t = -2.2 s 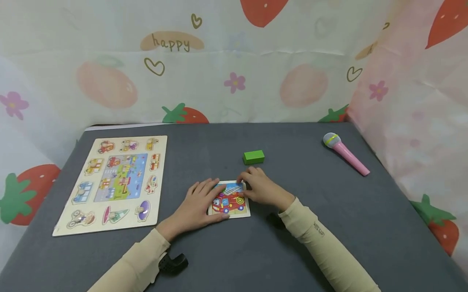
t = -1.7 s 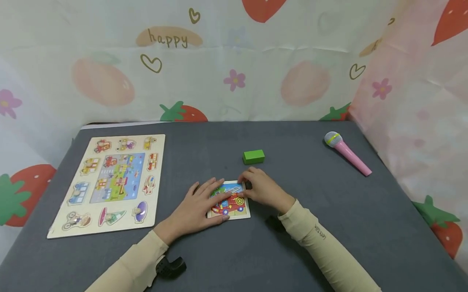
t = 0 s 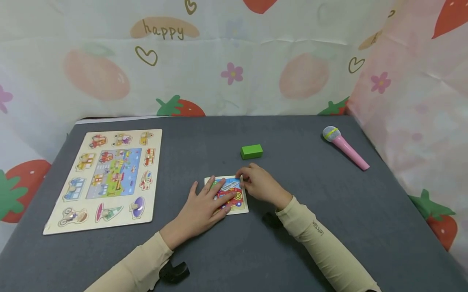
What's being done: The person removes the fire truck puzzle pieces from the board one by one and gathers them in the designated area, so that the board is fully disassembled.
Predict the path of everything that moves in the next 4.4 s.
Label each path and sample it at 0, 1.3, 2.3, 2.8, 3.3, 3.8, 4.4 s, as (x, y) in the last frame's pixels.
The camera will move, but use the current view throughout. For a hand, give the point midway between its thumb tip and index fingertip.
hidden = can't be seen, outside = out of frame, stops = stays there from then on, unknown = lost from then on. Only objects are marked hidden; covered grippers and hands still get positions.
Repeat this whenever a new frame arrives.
light blue corner puzzle piece with ladder: (236, 183) (240, 180) (297, 178) stops
right hand: (236, 178) (239, 171) (292, 171) (291, 172) (268, 172) (236, 190) (236, 190)

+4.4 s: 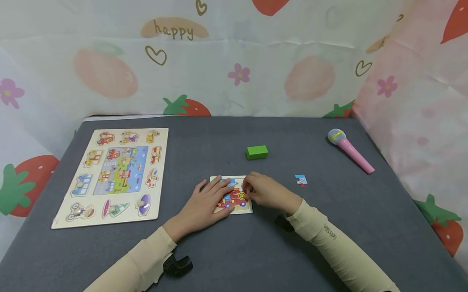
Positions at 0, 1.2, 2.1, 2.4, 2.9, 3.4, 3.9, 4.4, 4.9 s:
red puzzle piece with yellow hose reel: (241, 195) (241, 195) (241, 195) (242, 194) (241, 194) (282, 192) (306, 196) stops
left hand: (231, 194) (236, 206) stops
right hand: (241, 190) (241, 186) (247, 183) (241, 186) (242, 187) (280, 185) (303, 189) stops

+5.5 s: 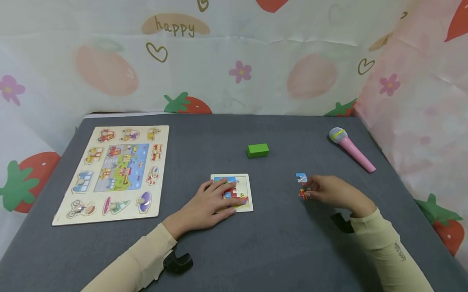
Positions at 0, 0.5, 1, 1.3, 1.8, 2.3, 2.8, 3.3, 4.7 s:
corner puzzle piece with rear wheel: (246, 204) (246, 204) (246, 204) (246, 204) (243, 202) (244, 200) (245, 199) (293, 197) (313, 211)
left hand: (236, 202) (233, 198) stops
right hand: (296, 189) (252, 193) (242, 199) (242, 199) (242, 198) (243, 196) (247, 192) (290, 192) (306, 204)

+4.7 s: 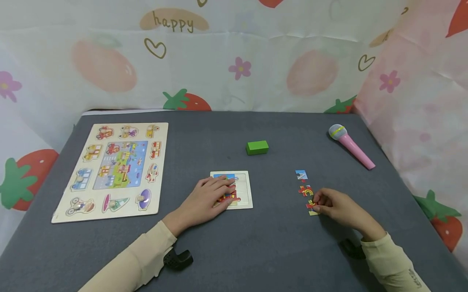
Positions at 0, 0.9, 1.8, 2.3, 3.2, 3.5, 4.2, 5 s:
blue and green edge puzzle piece: (230, 177) (230, 177) (230, 177) (229, 178) (229, 178) (228, 178) (265, 167) (282, 177)
right hand: (305, 201) (247, 177) (233, 178) (232, 176) (232, 172) (232, 172) (265, 162) (281, 169)

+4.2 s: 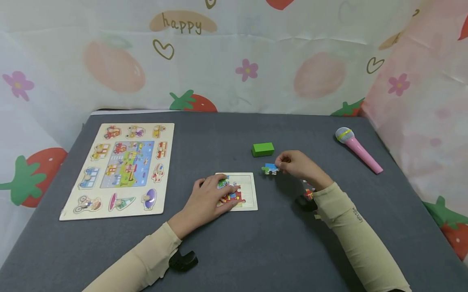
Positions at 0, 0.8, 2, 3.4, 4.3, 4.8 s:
blue and green edge puzzle piece: (271, 169) (288, 179) stops
right hand: (270, 164) (286, 171) (279, 159) (234, 188) (235, 182) (234, 182)

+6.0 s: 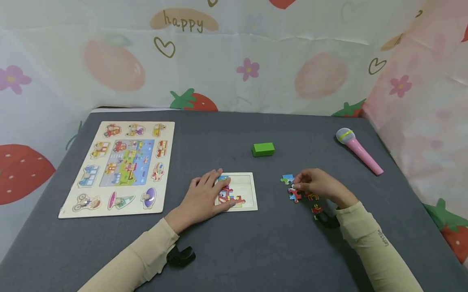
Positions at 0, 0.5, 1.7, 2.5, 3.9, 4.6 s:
red edge puzzle piece with front wheel: (238, 202) (238, 202) (238, 202) (238, 202) (233, 201) (275, 197)
right hand: (288, 184) (289, 185) (293, 165) (239, 193) (236, 194) (274, 190)

